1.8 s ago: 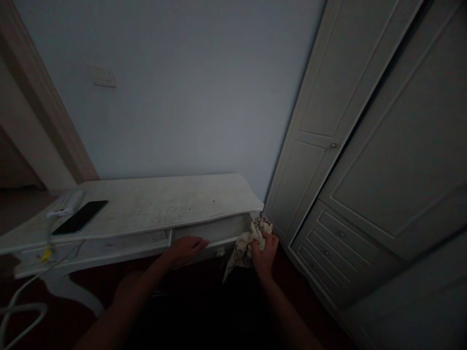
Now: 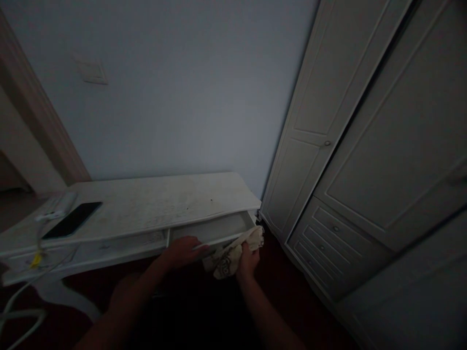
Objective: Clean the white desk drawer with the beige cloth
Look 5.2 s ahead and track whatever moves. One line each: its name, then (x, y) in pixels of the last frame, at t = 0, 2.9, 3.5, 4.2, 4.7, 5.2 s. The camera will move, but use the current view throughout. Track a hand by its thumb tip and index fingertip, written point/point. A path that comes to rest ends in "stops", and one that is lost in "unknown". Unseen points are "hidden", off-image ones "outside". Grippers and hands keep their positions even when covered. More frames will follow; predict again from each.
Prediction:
beige patterned cloth: (233, 253) (176, 284) (234, 256) (238, 254) (241, 251) (214, 260)
left hand: (206, 247)/(199, 253) (201, 236)/(203, 246) (202, 235)/(205, 248) (202, 235)/(204, 248) (206, 242)/(205, 246) (205, 241)/(208, 231)
right hand: (245, 242)/(248, 237) (191, 256)/(187, 258) (249, 240)/(250, 239) unknown

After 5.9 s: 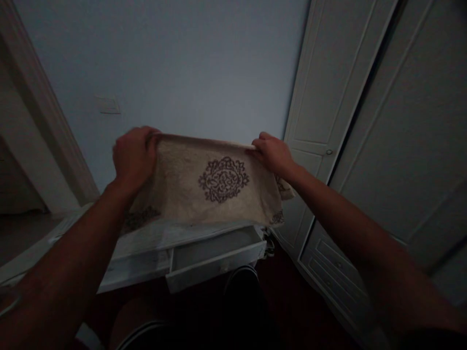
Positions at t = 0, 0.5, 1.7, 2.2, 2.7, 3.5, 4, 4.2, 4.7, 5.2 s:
beige patterned cloth: (212, 183) (208, 216) (203, 227) (184, 211) (197, 171) (207, 222) (206, 222) (206, 222) (210, 226) (207, 222)
white desk drawer: (216, 256) (216, 256) (216, 256) (216, 256) (216, 256) (216, 256) (213, 244) (214, 238) hidden hidden
left hand: (156, 134)/(155, 134) (157, 247)/(169, 244) (180, 223)/(185, 219) (147, 168)/(144, 166) unknown
right hand: (250, 152)/(254, 154) (268, 209)/(263, 211) (190, 247)/(196, 217) (235, 189)/(233, 191) (241, 155)/(236, 152) (236, 205)/(233, 197) (242, 241)/(236, 228) (241, 232)/(239, 218) (237, 215)/(240, 205) (235, 211)/(233, 212)

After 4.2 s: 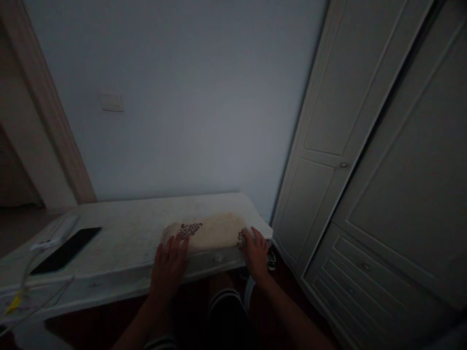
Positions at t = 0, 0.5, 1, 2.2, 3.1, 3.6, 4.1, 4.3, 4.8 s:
beige patterned cloth: (207, 233) (210, 238) (208, 234) (201, 235) (225, 222) (224, 230) (251, 235) (268, 251) (237, 289)
white desk drawer: (215, 257) hidden hidden hidden hidden (217, 255) (212, 263) (213, 274) (216, 301)
left hand: (185, 258)/(189, 239) (180, 228)/(175, 220) (186, 231)/(189, 218) (179, 223)/(173, 226) (222, 247)/(226, 233) (223, 265)/(218, 265) (221, 264)/(220, 271) (223, 282)/(221, 289) (229, 337)/(223, 335)
right hand: (244, 246)/(243, 232) (240, 226)/(244, 216) (240, 224)/(237, 225) (188, 262)/(190, 237) (232, 245)/(236, 220) (224, 253)/(222, 232) (257, 239)/(258, 237) (274, 251)/(277, 250) (240, 285)/(241, 278)

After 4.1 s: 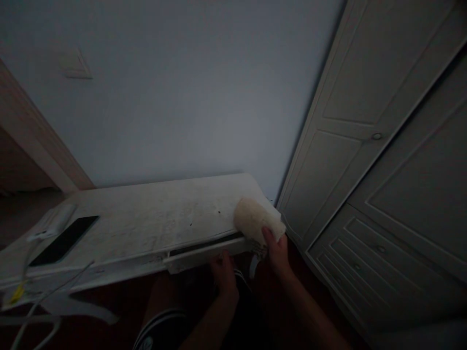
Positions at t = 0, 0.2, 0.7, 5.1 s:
beige patterned cloth: (257, 222) (276, 241) (242, 275) (206, 253)
white desk drawer: (215, 251) (215, 260) (220, 283) (222, 293)
left hand: (226, 248)/(224, 255) (228, 266)/(226, 271) (234, 315)/(229, 313) (197, 258)/(203, 239)
right hand: (264, 227)/(265, 223) (284, 242)/(286, 239) (245, 272)/(246, 265) unknown

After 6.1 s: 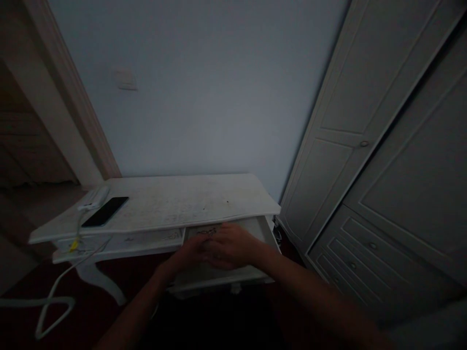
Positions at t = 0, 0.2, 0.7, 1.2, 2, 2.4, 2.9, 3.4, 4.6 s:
beige patterned cloth: (210, 233) (209, 239) (241, 229) (199, 233) (229, 231) (242, 231) (200, 245) (248, 257) (206, 258)
right hand: (209, 269)/(209, 255) (207, 265)/(207, 245) (241, 232)/(243, 223) (194, 237)/(197, 225) unknown

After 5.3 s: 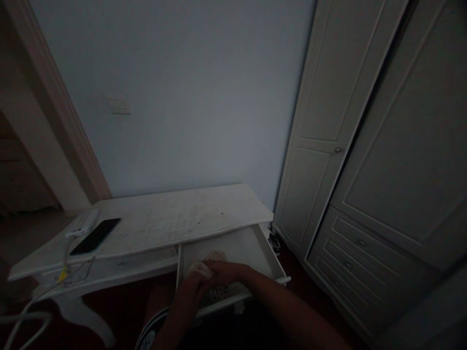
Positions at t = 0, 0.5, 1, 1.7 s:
right hand: (203, 291)/(194, 276) (203, 289)/(195, 281) (204, 285)/(196, 277) (204, 281)/(202, 275)

